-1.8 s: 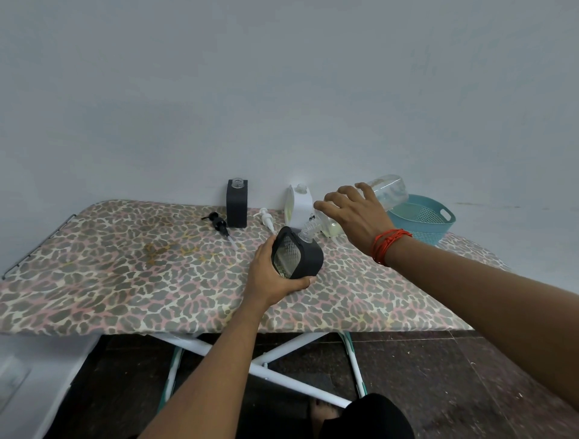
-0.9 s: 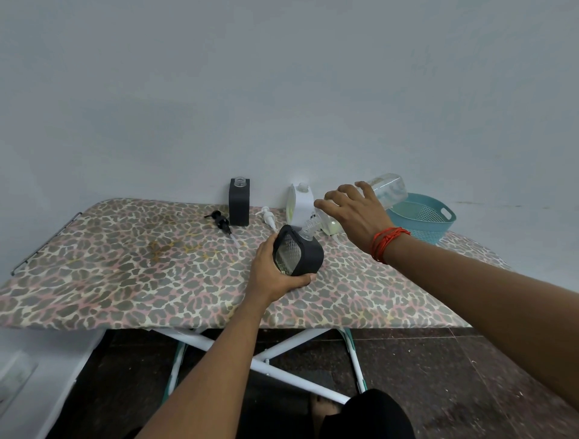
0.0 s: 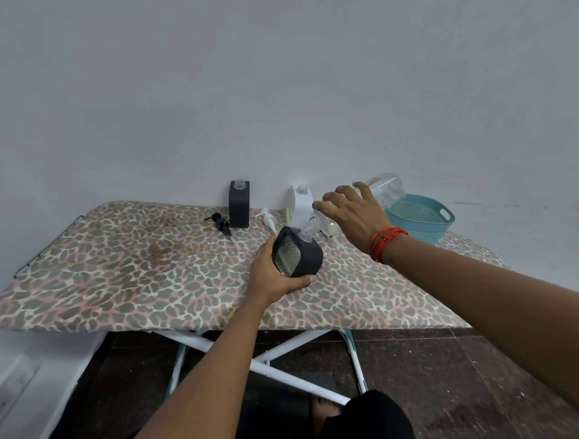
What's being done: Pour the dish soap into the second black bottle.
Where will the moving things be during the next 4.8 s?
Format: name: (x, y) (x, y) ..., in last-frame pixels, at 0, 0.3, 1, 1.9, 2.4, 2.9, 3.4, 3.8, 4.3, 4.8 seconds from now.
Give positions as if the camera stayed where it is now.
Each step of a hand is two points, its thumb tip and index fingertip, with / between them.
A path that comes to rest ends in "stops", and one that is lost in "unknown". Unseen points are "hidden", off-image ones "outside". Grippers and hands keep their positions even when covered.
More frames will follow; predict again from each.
clear dish soap bottle: (355, 205) (354, 204) (351, 202) (345, 194) (344, 191) (342, 187) (340, 183) (340, 178) (340, 170) (340, 163)
right hand: (352, 218)/(323, 208) (353, 217)/(324, 209) (350, 213)/(319, 207) (342, 209)/(313, 205) (338, 207)/(310, 203) (333, 205)/(308, 202) (327, 199)/(307, 201) (328, 196)/(306, 196) (327, 187)/(304, 188) (326, 177)/(305, 181)

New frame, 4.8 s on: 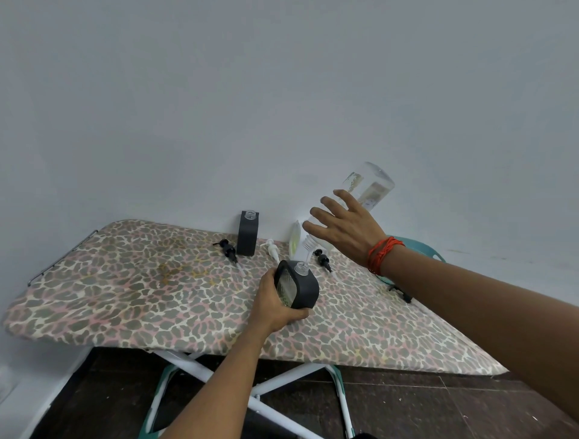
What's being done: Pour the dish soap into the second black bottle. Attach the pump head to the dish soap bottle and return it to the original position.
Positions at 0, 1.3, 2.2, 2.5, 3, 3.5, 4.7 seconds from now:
clear dish soap bottle: (348, 207) (343, 220) (412, 285) (427, 297) (424, 297) (424, 296) (352, 284)
black square dispenser bottle: (297, 284) (296, 285) (351, 270) (369, 264) (369, 254) (359, 249) (376, 251)
left hand: (310, 312)/(280, 270) (312, 313)/(279, 270) (353, 300)/(327, 258) (370, 287)/(341, 249) (372, 272)/(345, 247) (355, 266)/(340, 251) (357, 326)/(336, 285)
right hand: (335, 218)/(315, 219) (328, 233)/(311, 233) (401, 278)/(426, 266) (410, 294)/(442, 284) (405, 303)/(437, 296) (404, 306)/(440, 298) (352, 297)/(358, 282)

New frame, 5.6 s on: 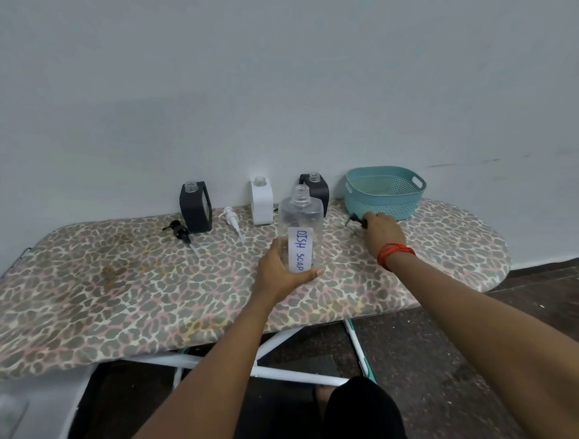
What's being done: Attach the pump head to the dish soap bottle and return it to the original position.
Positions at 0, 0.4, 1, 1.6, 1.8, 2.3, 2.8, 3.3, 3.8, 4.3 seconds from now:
clear dish soap bottle: (300, 235) (301, 236) (300, 234) (300, 234) (302, 209) (279, 125) (236, 47) (216, 3) (254, 83) (233, 92)
black pump head with long tube: (363, 222) (354, 74) (328, 52) (303, 181) (307, 143) outside hidden hidden hidden outside
left hand: (322, 272)/(293, 241) (321, 273)/(293, 241) (322, 273)/(294, 241) (322, 272)/(294, 242) (325, 256)/(292, 216) (337, 201)/(270, 124) (319, 202)/(251, 90) (311, 182)/(239, 67) (327, 210)/(259, 105) (315, 172)/(201, 102)
right hand: (371, 228)/(368, 222) (347, 81)/(351, 75) (322, 61)/(325, 53) (298, 190)/(303, 179) (295, 152)/(306, 137) outside unknown

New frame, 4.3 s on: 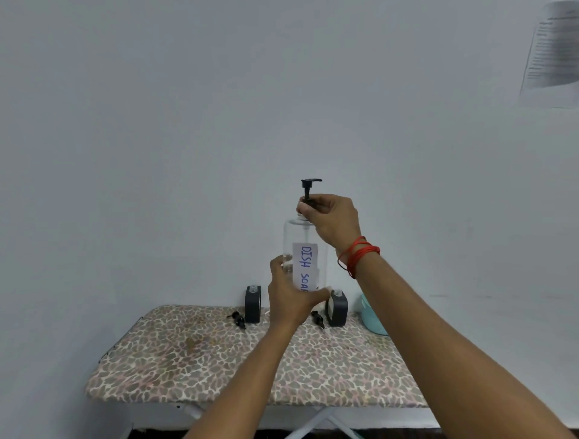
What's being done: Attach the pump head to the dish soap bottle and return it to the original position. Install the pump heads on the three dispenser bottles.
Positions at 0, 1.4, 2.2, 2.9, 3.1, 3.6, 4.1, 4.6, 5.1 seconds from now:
clear dish soap bottle: (305, 260) (187, 315) stops
black square dispenser bottle: (252, 304) (252, 304) (252, 304) (254, 300) (254, 311) (238, 337) stops
black pump head with long tube: (308, 200) (187, 283) stops
small black pump head: (239, 320) (239, 320) (239, 320) (239, 320) (239, 320) (239, 320) (236, 315) (243, 290) (242, 287)
left hand: (331, 289)/(291, 259) (206, 333)/(176, 326) (246, 353)/(232, 339) (246, 348)/(230, 339) (251, 347)/(224, 329) (253, 348)/(218, 323) stops
right hand: (298, 207)/(300, 202) (261, 352)/(261, 351) (256, 305)/(267, 306) (251, 294)/(259, 296) (257, 307)/(263, 307) (240, 319)/(241, 331) (233, 317)/(244, 321) (238, 292)/(245, 285) (239, 290)/(239, 284)

